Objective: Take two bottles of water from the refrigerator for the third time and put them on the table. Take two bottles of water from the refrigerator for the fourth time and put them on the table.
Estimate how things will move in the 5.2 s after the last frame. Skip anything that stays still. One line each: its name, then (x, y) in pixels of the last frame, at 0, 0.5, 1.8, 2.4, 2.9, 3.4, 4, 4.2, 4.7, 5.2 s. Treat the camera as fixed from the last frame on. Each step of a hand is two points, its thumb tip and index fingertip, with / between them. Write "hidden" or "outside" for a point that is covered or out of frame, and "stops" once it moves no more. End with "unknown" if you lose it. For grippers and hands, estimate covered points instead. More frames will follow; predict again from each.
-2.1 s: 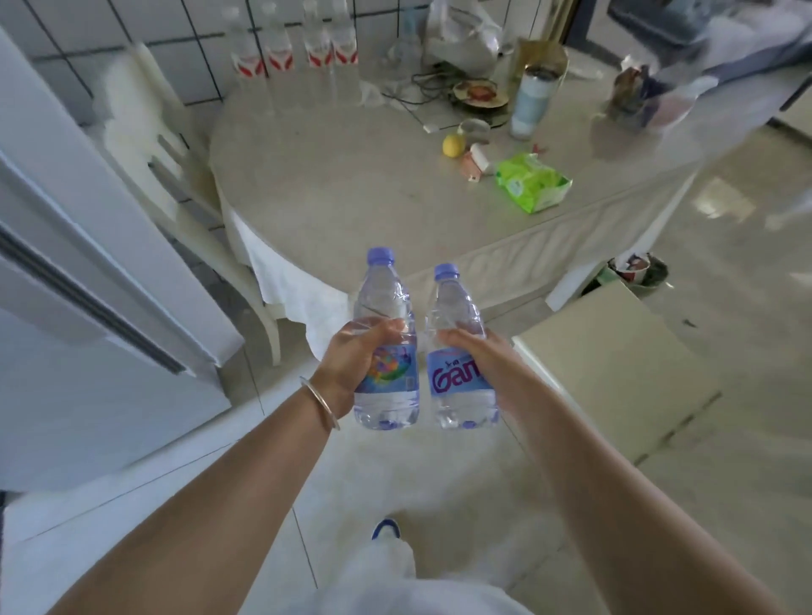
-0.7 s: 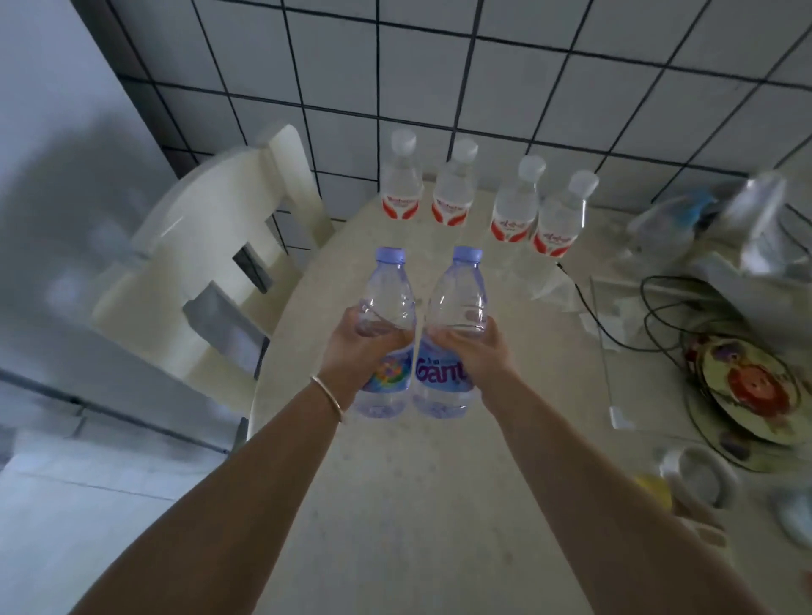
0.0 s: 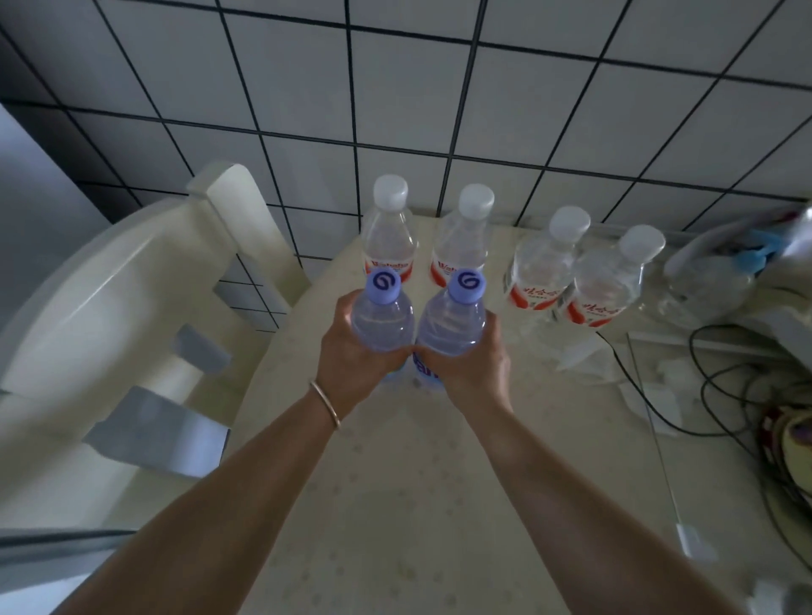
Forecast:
left hand: (409, 349)/(377, 300) (406, 374)/(350, 323) unknown
right hand: (416, 343)/(461, 309) (434, 389)/(478, 348) unknown

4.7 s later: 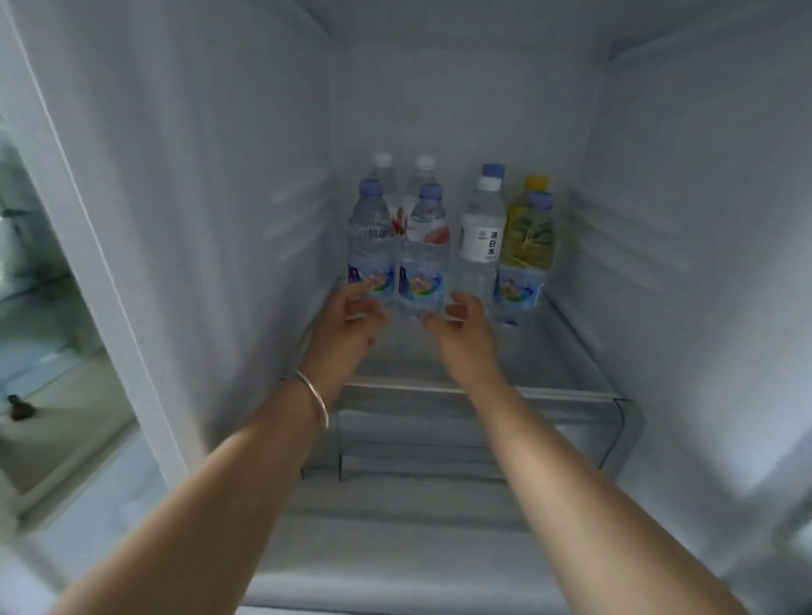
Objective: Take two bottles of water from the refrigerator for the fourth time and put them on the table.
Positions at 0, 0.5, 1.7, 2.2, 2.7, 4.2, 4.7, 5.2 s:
blue-capped Ganten water bottle: (370, 247) (372, 247) (313, 556) hidden hidden hidden outside outside
blue-capped Ganten water bottle: (425, 251) (426, 248) outside hidden hidden hidden outside outside
left hand: (380, 315)/(373, 291) (400, 270)/(356, 251) (353, 550)/(372, 541) unknown
right hand: (424, 311)/(448, 293) (396, 274)/(433, 250) (448, 601)/(428, 613) unknown

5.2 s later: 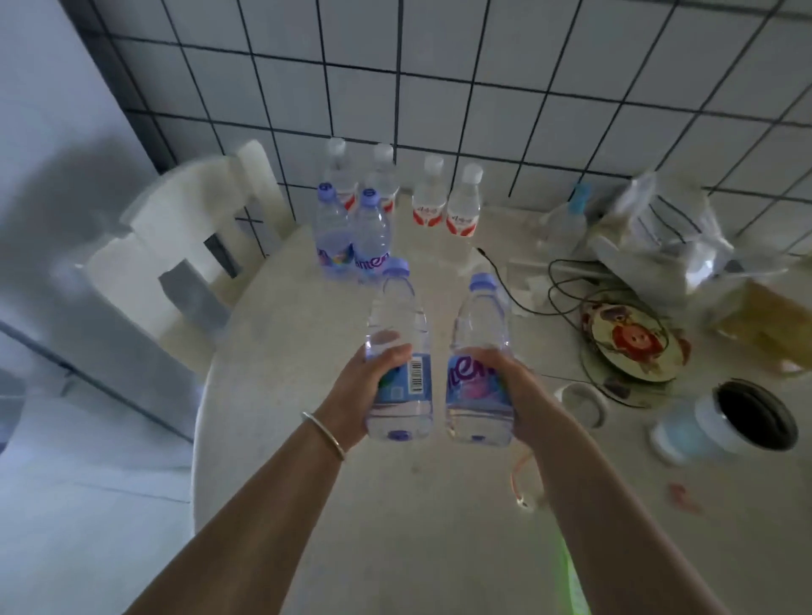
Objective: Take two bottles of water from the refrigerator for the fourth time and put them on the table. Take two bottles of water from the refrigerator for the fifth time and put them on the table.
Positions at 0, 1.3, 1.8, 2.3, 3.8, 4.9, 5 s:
blue-capped Ganten water bottle: (398, 355) (419, 247) stops
blue-capped Ganten water bottle: (481, 363) (463, 252) (458, 260) stops
left hand: (411, 356)/(408, 343) (436, 260)/(426, 251) (409, 309)/(389, 282) (369, 451)/(348, 416) unknown
right hand: (461, 358)/(459, 362) (438, 272)/(474, 253) (462, 315)/(494, 307) (446, 462)/(470, 443) outside outside outside

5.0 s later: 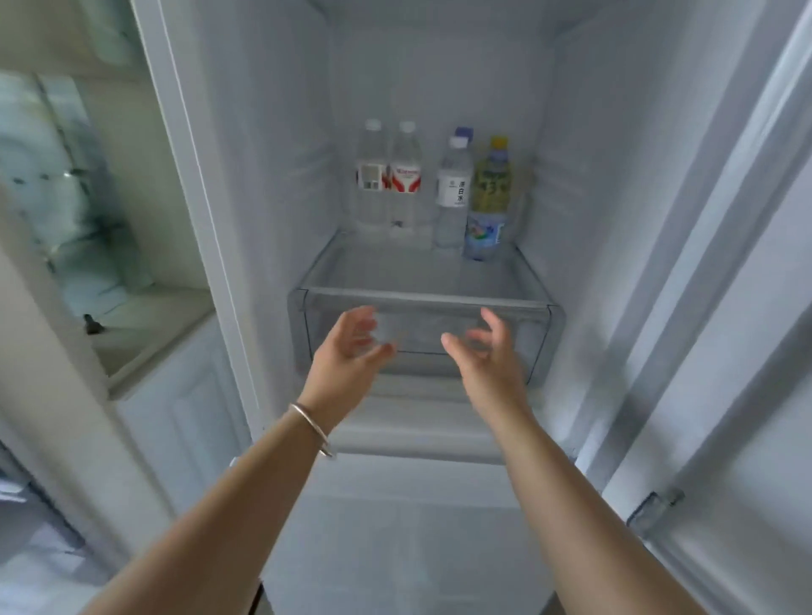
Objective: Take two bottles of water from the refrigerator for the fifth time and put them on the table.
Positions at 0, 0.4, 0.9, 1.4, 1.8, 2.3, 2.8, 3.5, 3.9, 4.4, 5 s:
white-label water bottle with black lettering: (453, 194) (453, 194) (453, 190) (440, 173) (378, 268) outside hidden hidden hidden outside outside
blue-capped Ganten water bottle: (487, 209) (487, 209) (490, 207) (483, 187) (439, 277) outside hidden hidden hidden outside outside
left hand: (399, 345)/(381, 312) (432, 237)/(414, 218) (464, 208)/(455, 196) (453, 162)/(440, 158) (419, 267)/(408, 267) outside/(372, 602) unknown
right hand: (447, 330)/(480, 306) (448, 227)/(474, 217) (467, 218)/(477, 226) (454, 194)/(480, 182) (407, 284)/(421, 274) outside unknown

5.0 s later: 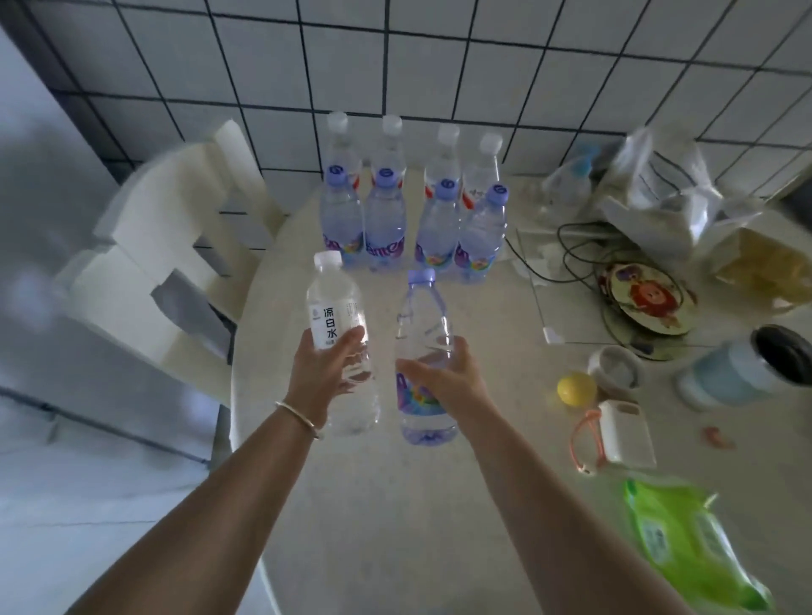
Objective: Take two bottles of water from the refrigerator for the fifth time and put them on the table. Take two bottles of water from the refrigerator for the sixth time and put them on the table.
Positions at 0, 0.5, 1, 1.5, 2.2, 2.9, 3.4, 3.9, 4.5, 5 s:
white-label water bottle with black lettering: (340, 345) (337, 242) (336, 246) stops
blue-capped Ganten water bottle: (425, 359) (397, 251) (394, 257) stops
left hand: (364, 329)/(356, 330) (368, 259)/(333, 241) (364, 265)/(328, 240) (336, 331)/(304, 309) outside unknown
right hand: (399, 368)/(431, 350) (365, 261)/(405, 245) (366, 267)/(403, 247) (413, 334)/(442, 317) outside outside unknown

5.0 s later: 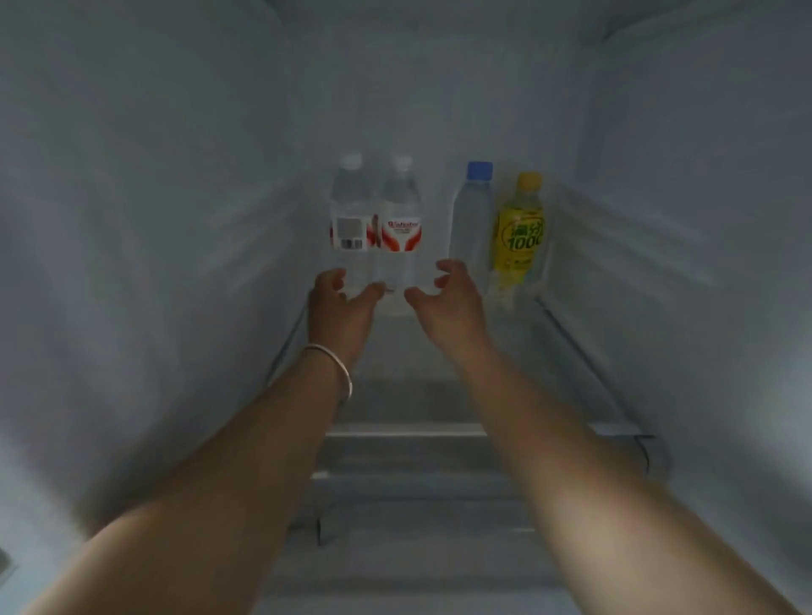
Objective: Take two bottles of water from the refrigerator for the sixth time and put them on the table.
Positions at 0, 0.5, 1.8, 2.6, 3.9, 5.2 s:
red-label Wahaha water bottle: (353, 232) (352, 233) hidden hidden hidden outside
red-label Wahaha water bottle: (400, 233) (400, 235) hidden hidden hidden outside
left hand: (381, 284)/(347, 272) (388, 248)/(362, 243) unknown
right hand: (404, 287)/(437, 262) (368, 258)/(399, 239) unknown

